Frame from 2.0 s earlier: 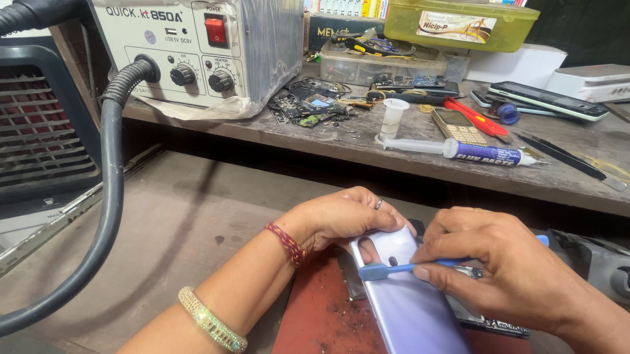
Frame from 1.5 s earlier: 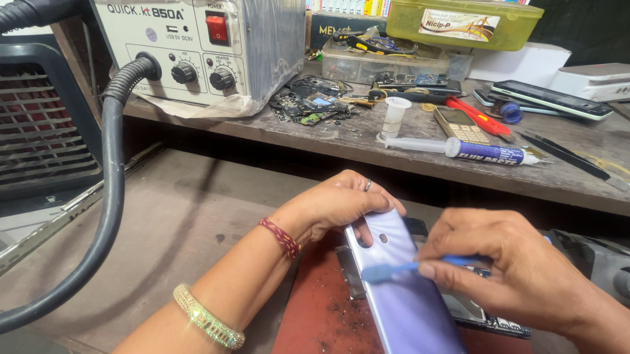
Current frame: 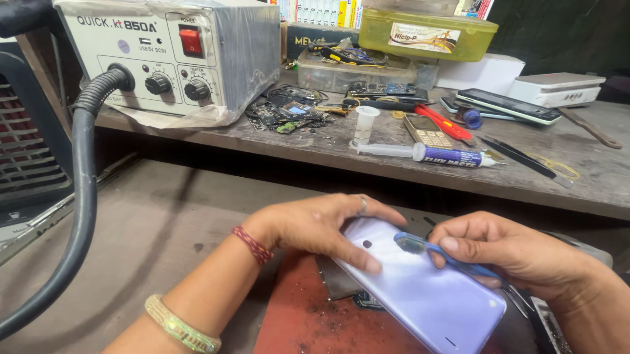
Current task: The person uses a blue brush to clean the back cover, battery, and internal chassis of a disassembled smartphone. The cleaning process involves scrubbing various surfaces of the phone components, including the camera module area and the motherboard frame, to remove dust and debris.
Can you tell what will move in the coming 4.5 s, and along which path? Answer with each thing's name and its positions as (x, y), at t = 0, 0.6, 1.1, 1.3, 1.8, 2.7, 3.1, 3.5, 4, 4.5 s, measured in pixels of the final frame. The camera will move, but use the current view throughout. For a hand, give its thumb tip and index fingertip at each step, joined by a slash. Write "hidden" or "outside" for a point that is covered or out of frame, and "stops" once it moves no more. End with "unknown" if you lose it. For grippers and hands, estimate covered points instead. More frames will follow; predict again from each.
lavender phone back cover: (418, 287) (419, 288) (371, 260) (381, 269) (388, 268) (394, 279) (407, 279) (413, 283) (362, 282) (360, 288)
blue cleaning brush: (468, 265) (465, 254) (452, 237) (438, 230) (442, 226) (441, 226) (436, 243) (451, 231) (454, 226) (447, 232)
left hand: (371, 275)/(398, 226) (386, 270)/(396, 248) (362, 243)/(365, 233) (371, 257)/(370, 245) (368, 260)/(395, 201) (374, 252)/(375, 230) (380, 244)/(383, 227) (374, 237)/(379, 224) (370, 243)/(378, 240) (372, 248)/(373, 244)
right hand: (443, 243)/(441, 266) (442, 234)/(436, 257) (436, 236)/(430, 241) (419, 233)/(412, 236) (422, 226)/(415, 226) (423, 227)/(417, 228) (418, 239)/(404, 248) (431, 222)/(420, 230) (431, 226)/(432, 230) (424, 234)/(417, 234)

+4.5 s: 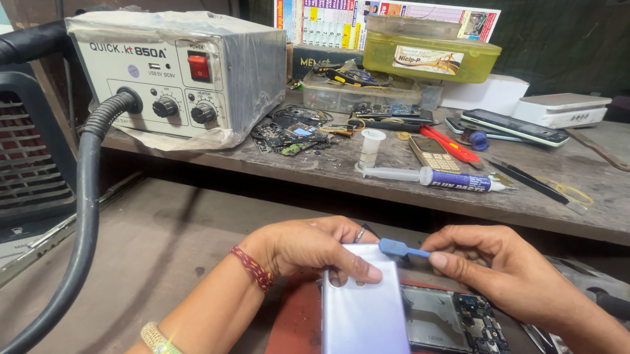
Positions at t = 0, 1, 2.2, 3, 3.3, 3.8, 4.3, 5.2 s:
lavender phone back cover: (366, 320) (363, 328) (359, 330) (361, 328) (364, 331) (371, 326) (344, 286) (326, 302)
blue cleaning brush: (456, 261) (456, 259) (455, 278) (453, 271) (445, 265) (439, 267) (466, 260) (456, 273)
left hand: (379, 278)/(380, 273) (377, 283)/(376, 278) (374, 290)/(384, 284) (376, 294)/(382, 283) (379, 301)/(386, 288) (383, 296)/(387, 281) (372, 242)/(384, 238) (374, 272)/(386, 260)
right hand: (432, 263)/(424, 262) (439, 265)/(430, 258) (431, 284)/(421, 280) (431, 280)/(420, 273) (423, 274)/(415, 266) (418, 266)/(400, 261) (451, 247)/(434, 240) (438, 275)/(425, 273)

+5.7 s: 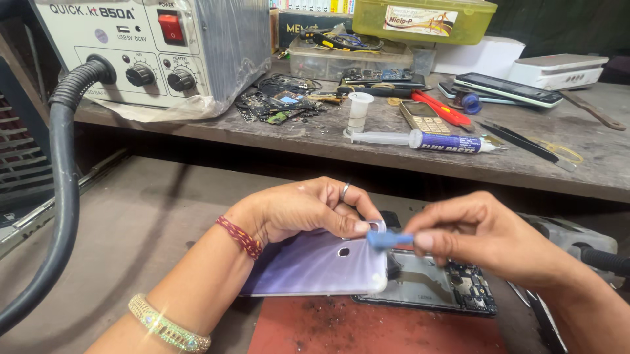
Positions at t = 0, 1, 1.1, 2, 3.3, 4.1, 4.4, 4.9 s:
lavender phone back cover: (315, 263) (315, 273) (313, 274) (360, 250) (367, 246) (377, 237) (375, 249) (355, 271)
blue cleaning brush: (443, 240) (435, 230) (432, 238) (442, 217) (452, 217) (464, 222) (468, 240) (464, 260)
left hand: (361, 236)/(374, 229) (358, 240)/(378, 242) (358, 241)/(379, 238) (350, 254)/(366, 241) (347, 228)/(362, 218) (332, 219)/(361, 184) (338, 208)/(349, 190) (343, 197)/(347, 198)
right hand: (423, 242)/(403, 240) (407, 238)/(396, 235) (406, 247)/(394, 248) (426, 203)/(405, 205) (428, 212)/(414, 208) (443, 216)/(431, 209) (451, 245)/(429, 237) (443, 273)/(426, 277)

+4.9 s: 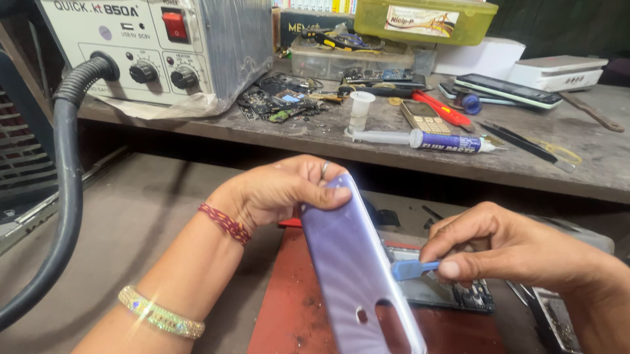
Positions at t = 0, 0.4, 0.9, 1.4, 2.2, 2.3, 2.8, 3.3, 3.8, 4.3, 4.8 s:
lavender phone back cover: (356, 270) (357, 283) (353, 298) (352, 300) (333, 286) (333, 286) (334, 261) (341, 248) (352, 242) (343, 234) (337, 239)
blue cleaning brush: (465, 262) (458, 268) (439, 240) (448, 248) (427, 234) (429, 234) (447, 218) (449, 227) (466, 230) (475, 219) (500, 229)
left hand: (345, 197)/(348, 198) (351, 205)/(356, 209) (364, 228)/(372, 226) (358, 252)/(379, 247) (364, 255)/(375, 248) (365, 254)/(372, 247) (365, 204)/(380, 209) (380, 205)/(389, 205) (372, 271)/(388, 203) (367, 230)/(395, 232) (368, 196)/(396, 247)
right hand: (444, 274)/(426, 278) (441, 283)/(420, 285) (422, 247)/(405, 244) (423, 261)/(411, 257) (398, 246)/(387, 250) (394, 246)/(384, 246) (425, 225)/(415, 230) (422, 203)/(420, 218) (437, 207)/(438, 231) (448, 216)/(439, 240) (472, 227)/(464, 227)

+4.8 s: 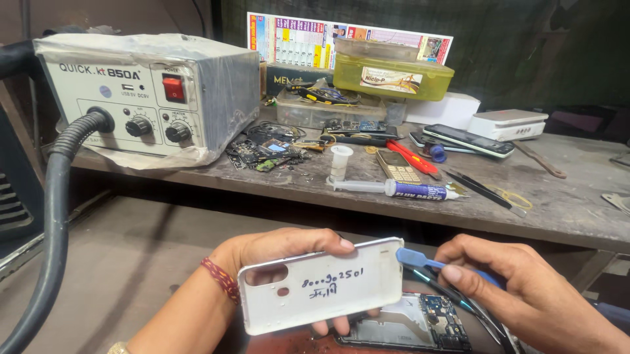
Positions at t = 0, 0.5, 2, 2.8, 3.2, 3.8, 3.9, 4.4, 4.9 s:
lavender phone back cover: (321, 286) (314, 280) (329, 273) (329, 281) (337, 294) (339, 296) (337, 293) (343, 297) (341, 298)
blue cleaning brush: (470, 273) (462, 292) (381, 305) (452, 249) (399, 256) (433, 257) (459, 252) (426, 256) (360, 268)
left hand: (349, 245)/(376, 294) (337, 235)/(367, 286) (349, 223)/(369, 254) (346, 230)/(378, 286) (356, 236)/(377, 300) (358, 242)/(379, 302) (356, 241)/(380, 299) (361, 243)/(385, 300) (355, 243)/(383, 272)
right hand: (444, 272)/(438, 271) (432, 303)/(428, 300) (345, 327)/(340, 313) (419, 255)/(411, 243) (368, 271)/(359, 260) (402, 270)/(392, 259) (425, 261)/(417, 250) (392, 272)/(384, 258) (327, 284)/(319, 270)

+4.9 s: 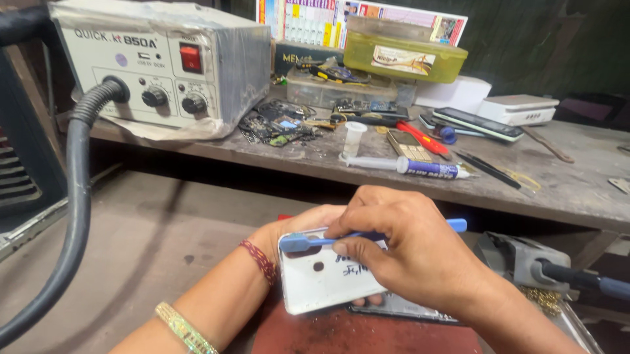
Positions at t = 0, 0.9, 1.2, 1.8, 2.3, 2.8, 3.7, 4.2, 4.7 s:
lavender phone back cover: (349, 267) (351, 242) (355, 247) (355, 239) (352, 236) (351, 243) stops
blue cleaning brush: (372, 235) (386, 279) (383, 273) (451, 258) (411, 271) (407, 258) (400, 240) (441, 217) (432, 220)
left hand: (364, 215)/(390, 244) (359, 194)/(378, 214) (360, 196)/(383, 216) (361, 192)/(393, 217) (360, 185)/(393, 188) (358, 188)/(385, 200) (356, 187)/(390, 210) (354, 189)/(398, 216) (357, 189)/(399, 220)
right hand: (340, 250)/(333, 237) (359, 300)/(353, 290) (349, 285)/(344, 274) (418, 268)/(406, 258) (380, 289)/(373, 279) (376, 275)/(373, 261) (367, 248)/(363, 233) (409, 219)/(404, 206) (402, 226)/(398, 213)

